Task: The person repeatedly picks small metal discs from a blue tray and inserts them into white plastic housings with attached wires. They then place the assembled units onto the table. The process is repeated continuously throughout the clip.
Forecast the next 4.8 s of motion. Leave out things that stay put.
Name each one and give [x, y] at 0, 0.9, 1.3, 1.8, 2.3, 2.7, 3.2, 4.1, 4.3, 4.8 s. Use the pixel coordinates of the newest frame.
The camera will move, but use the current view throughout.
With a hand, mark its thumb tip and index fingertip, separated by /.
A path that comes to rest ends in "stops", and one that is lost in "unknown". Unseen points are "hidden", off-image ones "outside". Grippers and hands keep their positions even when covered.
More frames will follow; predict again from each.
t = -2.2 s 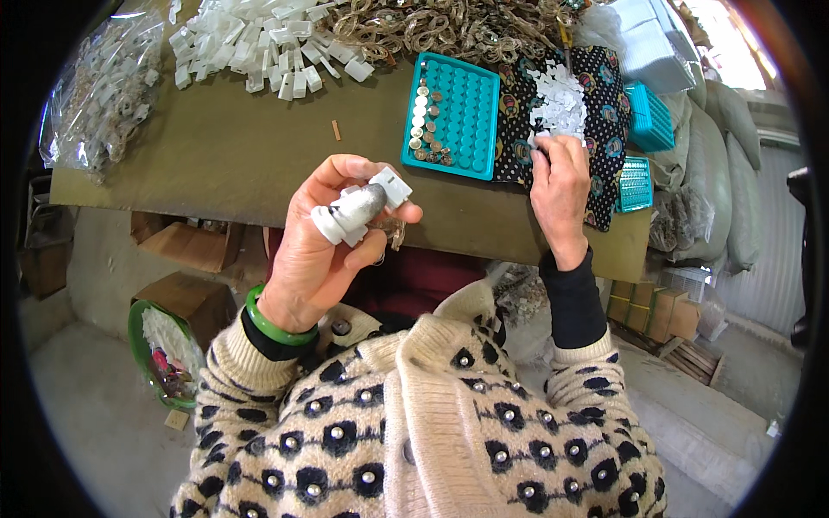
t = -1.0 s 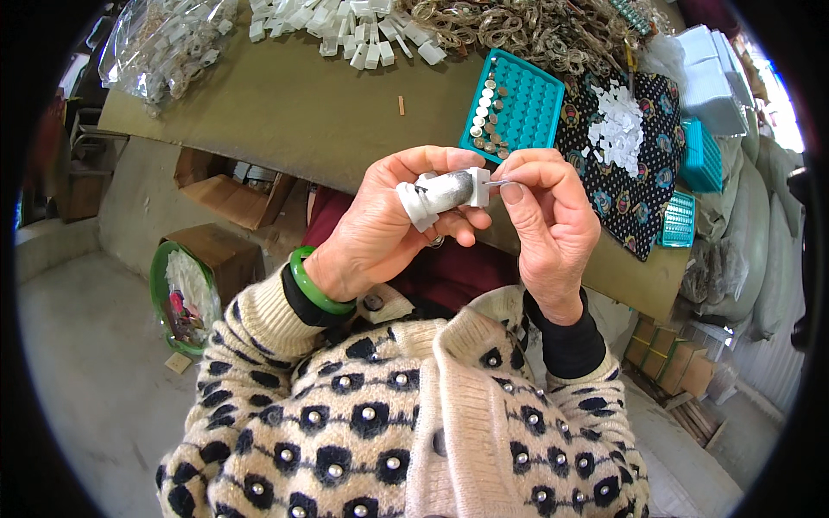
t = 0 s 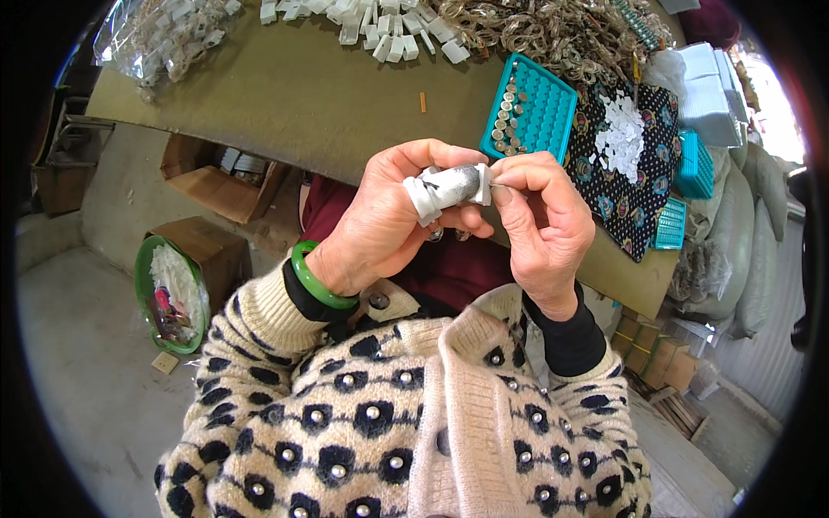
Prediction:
white plastic housing with wire: [481, 184] [487, 186] [488, 190] [490, 193] [295, 38] hidden hidden hidden hidden hidden
coiled wire with small circuit board: hidden hidden hidden hidden hidden hidden hidden [599, 60] [608, 62] [531, 96]
left hand: [457, 166]/[476, 154] [464, 169]/[487, 160] [472, 178]/[484, 166] [473, 177]/[485, 172] [330, 35]/[327, 17] [154, 10]/outside [148, 32]/[152, 31] [462, 95]/[474, 86] [505, 81]/[510, 74] [511, 90]/[507, 84]
right hand: [499, 185]/[506, 181] [510, 184]/[516, 180] [504, 188]/[512, 185] [510, 192]/[511, 187] [523, 191]/[526, 195] [535, 196]/[536, 198] [580, 70]/[584, 72] [617, 47]/[614, 42] [631, 58]/[624, 47] [550, 118]/[569, 65]

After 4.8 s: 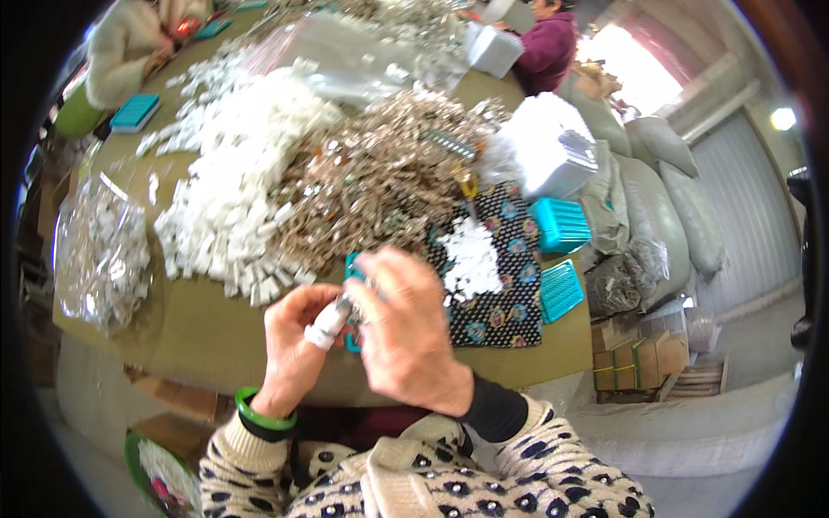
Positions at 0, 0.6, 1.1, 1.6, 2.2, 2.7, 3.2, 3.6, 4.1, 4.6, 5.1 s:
white plastic housing: hidden hidden hidden hidden hidden [330, 263] [324, 333] [321, 332] [314, 329] [312, 338] [313, 347]
coiled wire with small circuit board: [356, 306] [359, 332] [357, 348] [348, 357] [353, 347] [356, 351] [357, 341] [346, 342] [360, 358] stops
left hand: [344, 305]/[343, 294] [348, 339]/[348, 324] [331, 356]/[341, 346] [338, 359]/[337, 353] [299, 286]/[297, 273] [314, 279]/[316, 269] [317, 350]/[319, 325] [318, 356]/[317, 330] [321, 355]/[311, 334] [309, 349]/[314, 336] [321, 362]/[309, 323]
right hand: [374, 317]/[366, 278] [376, 338]/[368, 330] [374, 346]/[369, 346] [362, 357]/[350, 343] [358, 348]/[356, 343] [364, 354]/[364, 349] [364, 339]/[365, 332] [352, 342]/[353, 339] [349, 356]/[339, 349] [343, 349]/[346, 348] [347, 364]/[355, 346]

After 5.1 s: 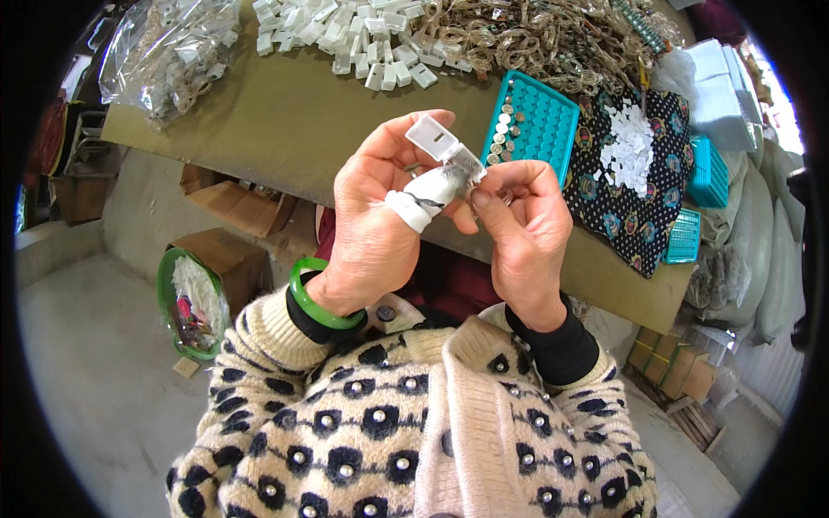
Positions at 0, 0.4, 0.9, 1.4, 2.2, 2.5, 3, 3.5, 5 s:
white plastic housing: [446, 149] [468, 173] [449, 172] [440, 171] [471, 155] [472, 156] [474, 159] [475, 165] [472, 151]
coiled wire with small circuit board: [491, 189] [474, 205] [454, 225] [455, 222] [438, 219] [439, 225] hidden hidden [448, 230]
stack of button batteries: hidden hidden hidden hidden [512, 136] [519, 139] [474, 175] [476, 182] [474, 173]
left hand: [452, 171]/[448, 119] [447, 189]/[463, 165] [451, 187]/[448, 172] [442, 178]/[443, 174] [465, 182]/[473, 146] [467, 183]/[472, 147] [467, 192]/[472, 159] [467, 197]/[471, 163] [444, 171]/[461, 148]
right hand: [474, 192]/[492, 173] [534, 121]/[537, 119] [530, 134]/[530, 125] [528, 149]/[524, 140] [523, 143]/[515, 132] [525, 141]/[521, 133] [482, 181]/[487, 171] [487, 184]/[491, 174] [482, 164]/[490, 153]

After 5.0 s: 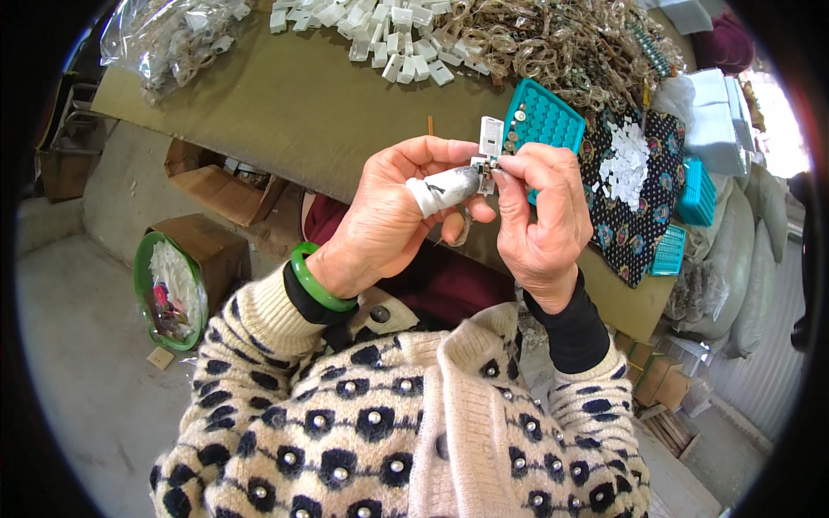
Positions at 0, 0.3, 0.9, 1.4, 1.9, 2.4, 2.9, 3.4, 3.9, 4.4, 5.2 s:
white plastic housing: [490, 154] [488, 162] [500, 172] [504, 181] [498, 195] [482, 197] [483, 185] [505, 212] [502, 209] [488, 205] [456, 180]
coiled wire with small circuit board: [459, 231] [452, 238] [478, 242] [485, 241] [486, 249] [479, 262] [480, 257] [481, 253] [481, 254] [464, 242] [439, 226]
small white plastic tab: hidden hidden hidden hidden hidden hidden hidden [540, 211] [517, 208] [498, 202] hidden
stack of button batteries: [490, 176] [482, 188] [496, 193] [502, 189] hidden hidden hidden hidden hidden hidden hidden
left hand: [461, 171]/[477, 150] [458, 179]/[473, 159] [475, 185]/[486, 168] [478, 180]/[492, 165] [472, 181]/[474, 167] [460, 179]/[468, 167] [465, 183]/[484, 159] [490, 197]/[507, 181] [479, 191]/[500, 177] [473, 194]/[487, 178] [451, 164]/[466, 153]
right hand: [497, 167]/[509, 157] [492, 181]/[499, 174] [508, 167]/[507, 124] [515, 163]/[525, 154] [479, 196]/[497, 161] [480, 206]/[493, 169] [591, 191]/[597, 187] [550, 210]/[558, 209] [520, 205]/[528, 202] [508, 210]/[514, 204] [514, 41]/[520, 43]

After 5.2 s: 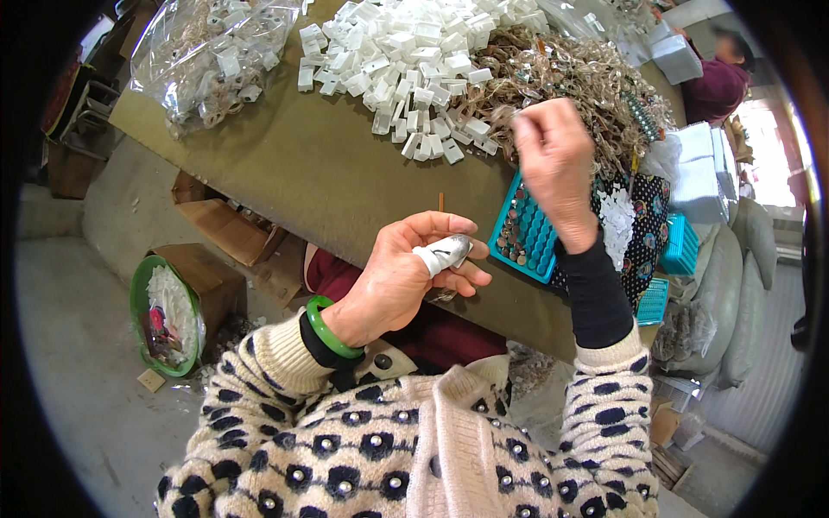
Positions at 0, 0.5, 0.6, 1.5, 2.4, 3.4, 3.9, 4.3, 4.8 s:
white plastic housing: [461, 253] [463, 252] hidden hidden hidden [438, 296] hidden hidden hidden
white plastic housing: hidden hidden hidden hidden hidden hidden hidden [400, 151] [481, 222]
coiled wire with small circuit board: [444, 293] [448, 292] [448, 294] [479, 224] hidden [477, 324] [324, 123] [318, 153] hidden
coiled wire with small circuit board: hidden [570, 126] [577, 130] [574, 151] [501, 229] [470, 270] [473, 257] [466, 260] [489, 252]
left hand: [458, 239]/[471, 228] [458, 238]/[473, 228] [460, 238]/[474, 227] [464, 205]/[476, 193] [478, 233]/[490, 214] [432, 246]/[453, 272] [398, 143]/[392, 131] [381, 175]/[381, 164] [453, 235]/[462, 224]
right hand: [520, 121]/[525, 123] [585, 108]/[580, 107] [598, 115]/[588, 115] [589, 146]/[592, 152] [503, 238]/[511, 225] [482, 275]/[486, 268] [482, 263]/[481, 254] [473, 270]/[478, 264] [490, 260]/[498, 251]

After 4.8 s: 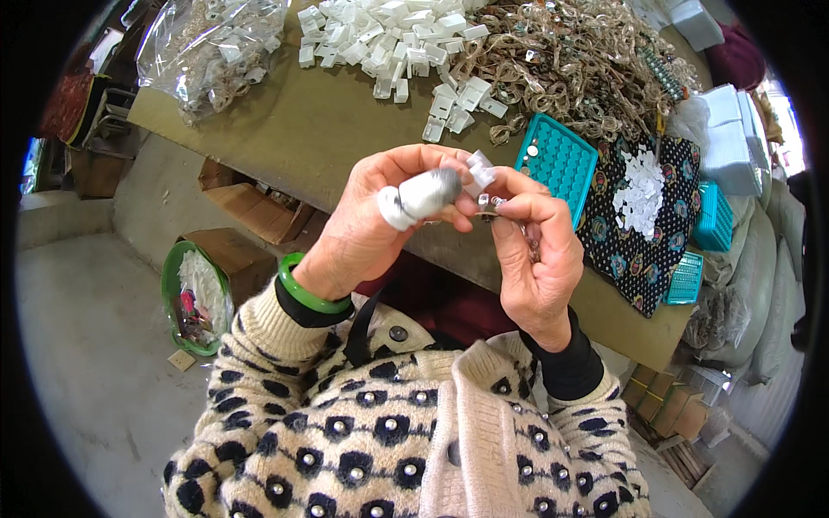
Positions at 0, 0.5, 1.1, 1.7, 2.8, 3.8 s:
white plastic housing: hidden [423, 182] [431, 199] [426, 207] [446, 231] [437, 213]
white plastic housing: [478, 172] [451, 159] [463, 177] [460, 188] [475, 186] [473, 200]
coiled wire with small circuit board: [492, 207] [504, 198] [490, 195] [482, 204] [517, 237] hidden
left hand: [446, 186]/[460, 177] [449, 186]/[453, 155] [443, 205]/[454, 173] [449, 219]/[443, 197] [463, 194]/[475, 191] [454, 216]/[465, 193]
right hand: [494, 216]/[502, 206] [506, 213]/[512, 200] [495, 211]/[502, 197] [496, 214]/[497, 214] [500, 217]/[508, 218] [544, 141]/[551, 141]

